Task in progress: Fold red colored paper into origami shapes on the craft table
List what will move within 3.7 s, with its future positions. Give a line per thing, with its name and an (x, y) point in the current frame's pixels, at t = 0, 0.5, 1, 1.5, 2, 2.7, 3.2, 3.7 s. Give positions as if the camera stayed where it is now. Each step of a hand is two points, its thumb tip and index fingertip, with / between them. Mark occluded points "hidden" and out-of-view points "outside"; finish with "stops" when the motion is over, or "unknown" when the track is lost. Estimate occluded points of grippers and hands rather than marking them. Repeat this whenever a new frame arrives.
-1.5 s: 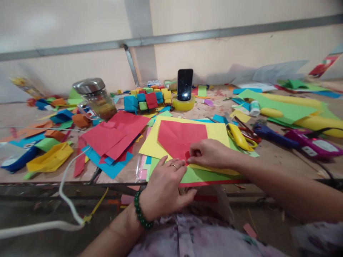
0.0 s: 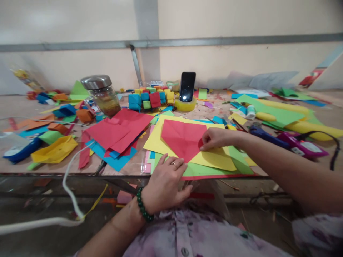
left hand: (192, 186)/(190, 167) (194, 187)/(189, 168) (192, 185)/(192, 170) (190, 159)/(189, 146) (185, 147)/(190, 142) (198, 158)/(207, 152) (198, 155)/(212, 159) (211, 174)/(224, 171)
right hand: (199, 151)/(208, 150) (199, 155)/(207, 153) (217, 133)/(211, 131) (198, 155)/(198, 157) (196, 155)/(192, 154) (195, 156)/(192, 154) (195, 156)/(192, 156) (198, 153)/(191, 154)

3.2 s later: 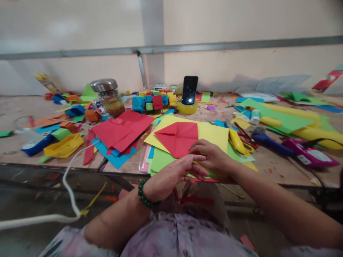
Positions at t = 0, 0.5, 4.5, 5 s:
red folded origami paper: (179, 138) (179, 138) (185, 142) (185, 142)
left hand: (192, 156)/(207, 161) (204, 176)/(219, 174) unknown

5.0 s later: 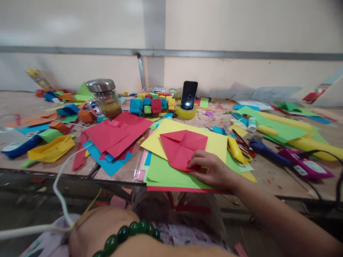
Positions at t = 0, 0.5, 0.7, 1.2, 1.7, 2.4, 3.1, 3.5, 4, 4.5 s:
right hand: (191, 170)/(188, 170) (192, 171)/(190, 168) (194, 171)/(189, 169) (191, 174)/(194, 172) (192, 173)/(196, 173) (193, 175)/(189, 174) (185, 156)/(192, 158) stops

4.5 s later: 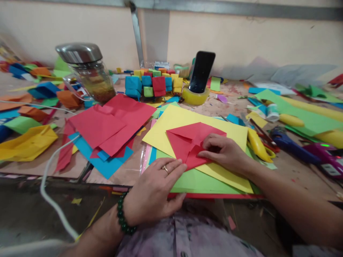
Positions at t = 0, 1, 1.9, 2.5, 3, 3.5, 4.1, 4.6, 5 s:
left hand: (184, 192)/(190, 167) (183, 191)/(187, 173) (189, 196)/(191, 174) (195, 199)/(194, 170) (192, 197)/(193, 171) (192, 196)/(194, 170) (198, 204)/(195, 172) (184, 198)/(188, 173) (183, 198)/(189, 173)
right hand: (199, 153)/(206, 154) (198, 155)/(206, 155) (197, 151)/(204, 152) (198, 150)/(201, 149) (203, 178)/(195, 172) (214, 175)/(204, 170) (219, 163)/(213, 160) (195, 166)/(206, 164) (222, 155)/(235, 160)

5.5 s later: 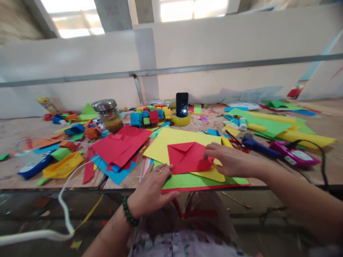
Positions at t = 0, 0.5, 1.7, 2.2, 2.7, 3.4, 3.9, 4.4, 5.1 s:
red folded origami paper: (189, 157) (190, 153) (181, 154) (181, 154) (178, 151) (179, 156) (179, 156) (180, 154) (184, 156)
left hand: (179, 193)/(175, 175) (186, 171)/(181, 158) (185, 185)/(180, 168) (185, 184)/(181, 168) (183, 179)/(180, 167) (178, 177)/(179, 170) (179, 178)/(179, 170) (181, 180)/(180, 172) (178, 185)/(183, 179)

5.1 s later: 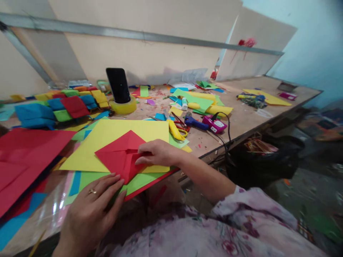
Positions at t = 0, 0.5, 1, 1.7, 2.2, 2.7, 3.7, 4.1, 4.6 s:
left hand: (122, 193)/(128, 184) (121, 195)/(125, 182) (120, 195)/(120, 178) (118, 195)/(123, 182) (117, 196)/(123, 182) (118, 195)/(124, 181) (123, 197)/(126, 179) stops
right hand: (135, 164)/(143, 162) (135, 160)/(145, 159) (133, 157)/(143, 154) (133, 157)/(142, 154) (134, 157)/(143, 154) (134, 156)/(143, 154) (132, 156)/(144, 152) stops

